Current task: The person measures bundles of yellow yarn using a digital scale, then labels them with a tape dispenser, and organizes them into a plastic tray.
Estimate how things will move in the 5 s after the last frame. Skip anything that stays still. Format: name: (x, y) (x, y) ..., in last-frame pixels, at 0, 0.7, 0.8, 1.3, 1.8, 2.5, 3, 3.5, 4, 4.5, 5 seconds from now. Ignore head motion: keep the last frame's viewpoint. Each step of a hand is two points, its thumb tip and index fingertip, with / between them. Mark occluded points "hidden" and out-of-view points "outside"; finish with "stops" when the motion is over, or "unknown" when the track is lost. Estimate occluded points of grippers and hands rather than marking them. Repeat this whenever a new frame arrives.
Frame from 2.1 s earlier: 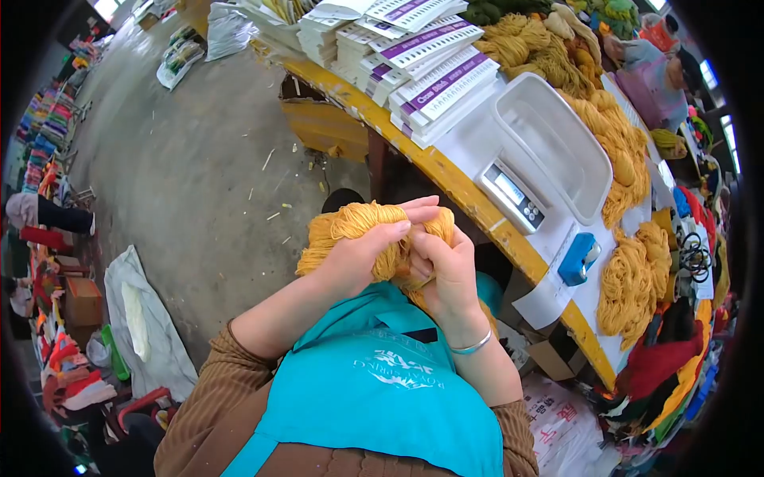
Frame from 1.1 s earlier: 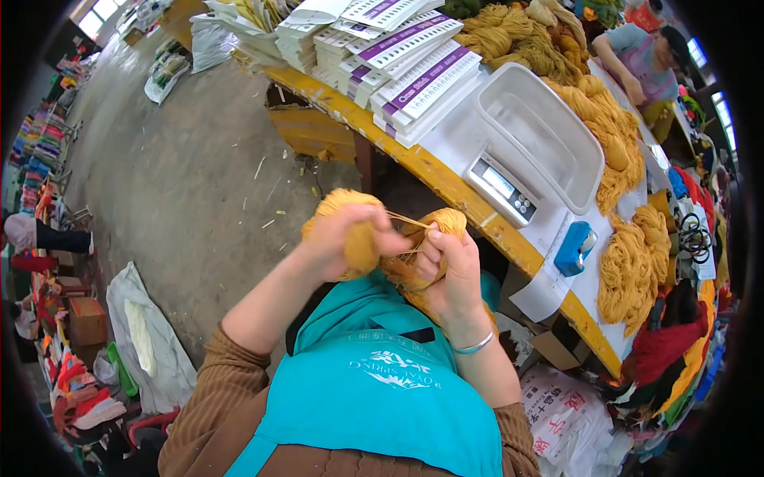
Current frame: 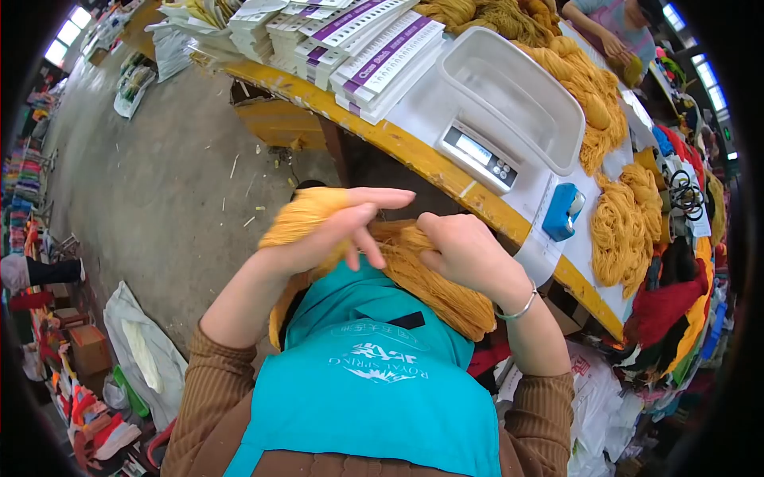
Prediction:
yellow yarn skein: (408, 238) (456, 275) (460, 275) (458, 274) (455, 272) (438, 260) (424, 273) (419, 259) (423, 262) (423, 242) (426, 247)
yellow yarn skein: (304, 221) (400, 254) (404, 254) (391, 253) (392, 250) (371, 230) (356, 252) (370, 236) (357, 254) (344, 247) (350, 251)
small white label: hidden hidden hidden hidden (550, 263) (427, 250) (427, 229) (406, 273) (428, 256) (411, 245) (417, 251)
left hand: (366, 208)/(401, 207) (447, 279)/(431, 304) (449, 278)/(434, 303) (434, 276)/(427, 299) (434, 273)/(426, 296) (421, 242)/(417, 267) (430, 255)/(432, 236) (414, 262)/(402, 275) (430, 264)/(431, 246) (407, 237)/(403, 243) (412, 248)/(409, 253)
right hand: (434, 250)/(434, 234) (571, 238)/(590, 230) (568, 222)/(595, 213) (565, 245)/(586, 238) (545, 265)/(548, 266) (430, 254)/(436, 222) (448, 232)/(439, 216) (416, 287)/(413, 280) (437, 258)/(435, 250) (570, 248)/(567, 243) (568, 226)/(566, 230)

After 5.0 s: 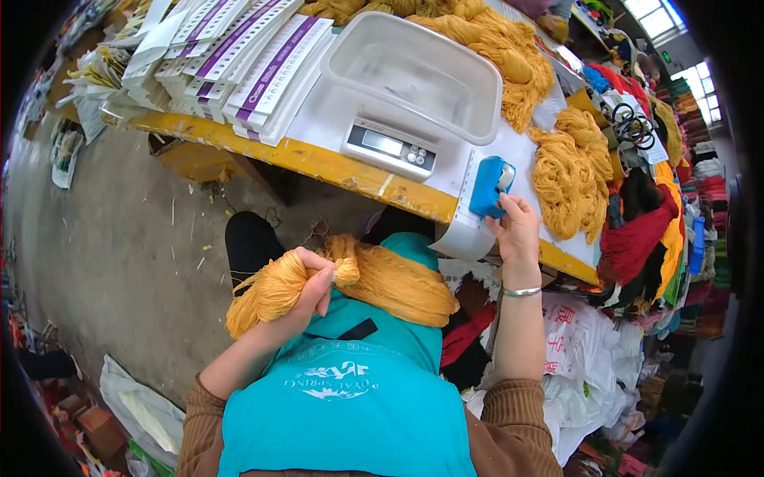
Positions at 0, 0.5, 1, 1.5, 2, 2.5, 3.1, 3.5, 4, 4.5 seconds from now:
yellow yarn skein: (344, 265) (343, 263) (346, 261) (352, 277) (346, 279) (337, 274) (356, 267) (418, 291) (377, 285) (377, 285)
yellow yarn skein: (270, 290) (270, 291) (267, 283) (260, 268) (253, 269) (243, 267) (244, 263) (208, 251) (249, 281) (218, 276)
small white label: (335, 271) (334, 273) (330, 265) (327, 251) (321, 255) (349, 265) (390, 279) (534, 323) hidden hidden
piece of clear tape: hidden (506, 188) (501, 209) (328, 249) (321, 255) hidden hidden hidden hidden hidden
left hand: (329, 270)/(329, 275) (328, 272)/(328, 276) (324, 263)/(327, 264) (318, 240)/(325, 249) (321, 257)/(324, 256) (308, 249)/(303, 252) (299, 299)/(313, 271) (242, 270)/(252, 241) (260, 274)/(312, 226) (208, 271)/(248, 270)
right hand: (504, 194)/(503, 198) (511, 198)/(510, 203) (491, 214)/(490, 219) (331, 256)/(331, 253) (329, 249)/(329, 235) (318, 267)/(318, 262) (420, 287)/(412, 260) (588, 328)/(585, 319) (489, 294)/(492, 267) (251, 266)/(230, 254)

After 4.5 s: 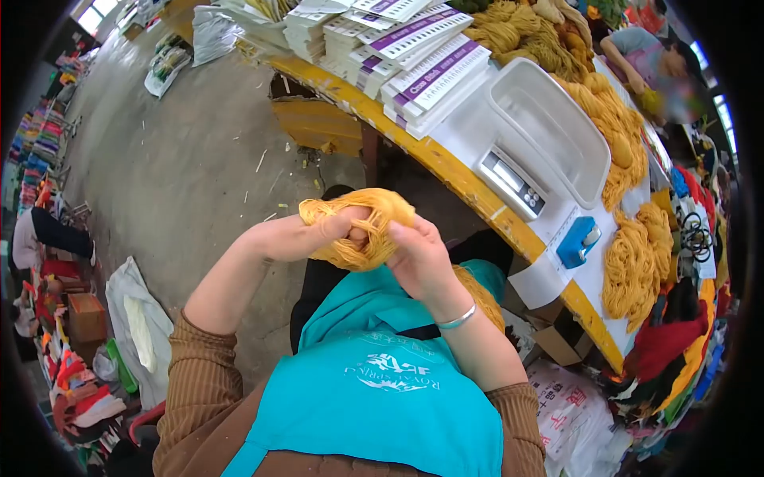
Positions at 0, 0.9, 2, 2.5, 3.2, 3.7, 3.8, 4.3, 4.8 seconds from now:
yellow yarn skein: (358, 224) (319, 179) (619, 36) (546, 122) (556, 132) (556, 132) (553, 134) (623, 103) (682, 143)
thin yellow yarn bundle: hidden hidden (210, 321) (255, 275) (259, 253) (287, 226) (294, 221) (308, 197) (273, 204)
left hand: (356, 215)/(379, 233) (151, 208)/(156, 214) (184, 291)/(191, 298) (200, 267)/(205, 276) (226, 222)/(229, 233) (245, 198)/(254, 207) (257, 191)/(268, 199) (290, 180)/(309, 186) (247, 165)/(273, 166)
right hand: (392, 228)/(372, 211) (405, 80)/(394, 105) unknown

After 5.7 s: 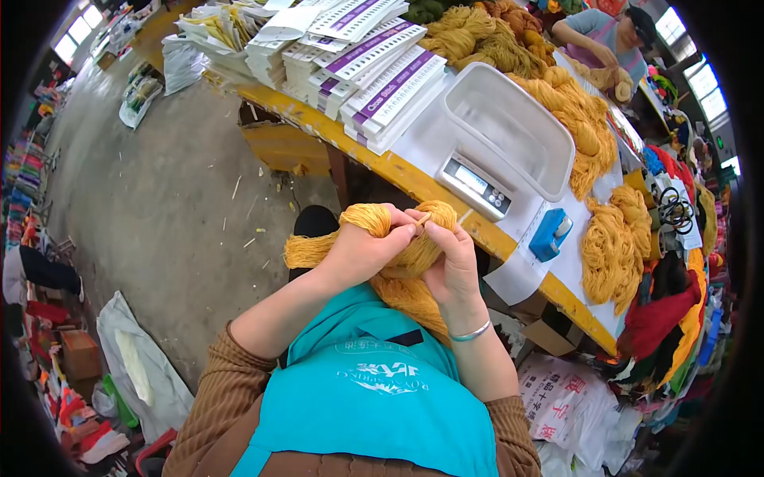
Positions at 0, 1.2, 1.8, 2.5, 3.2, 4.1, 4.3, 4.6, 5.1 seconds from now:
yellow yarn skein: (424, 238) (425, 278) (442, 278) (435, 271) (437, 264) (446, 255) (435, 266) (422, 265) (432, 273)
thin yellow yarn bundle: (346, 229) (351, 253) (382, 255) (377, 250) (388, 243) (393, 239) (389, 240) (378, 247) (384, 239)
small white label: hidden hidden hidden hidden (521, 265) (431, 263) (426, 266) (436, 242) (423, 274)
left hand: (412, 230)/(417, 233) (413, 254)/(429, 262) (424, 268)/(430, 299) (417, 260)/(423, 294) (421, 251)/(425, 284) (432, 254)/(430, 274) (426, 255)/(424, 274) (432, 261)/(429, 243) (425, 260)/(420, 262)
right hand: (432, 225)/(421, 212) (438, 289)/(446, 281) (541, 238)/(573, 225) (540, 238)/(571, 226) (520, 270)/(524, 267) (435, 267)/(451, 241) (429, 272)/(432, 234) (441, 252)/(436, 232) (437, 282)/(431, 263)

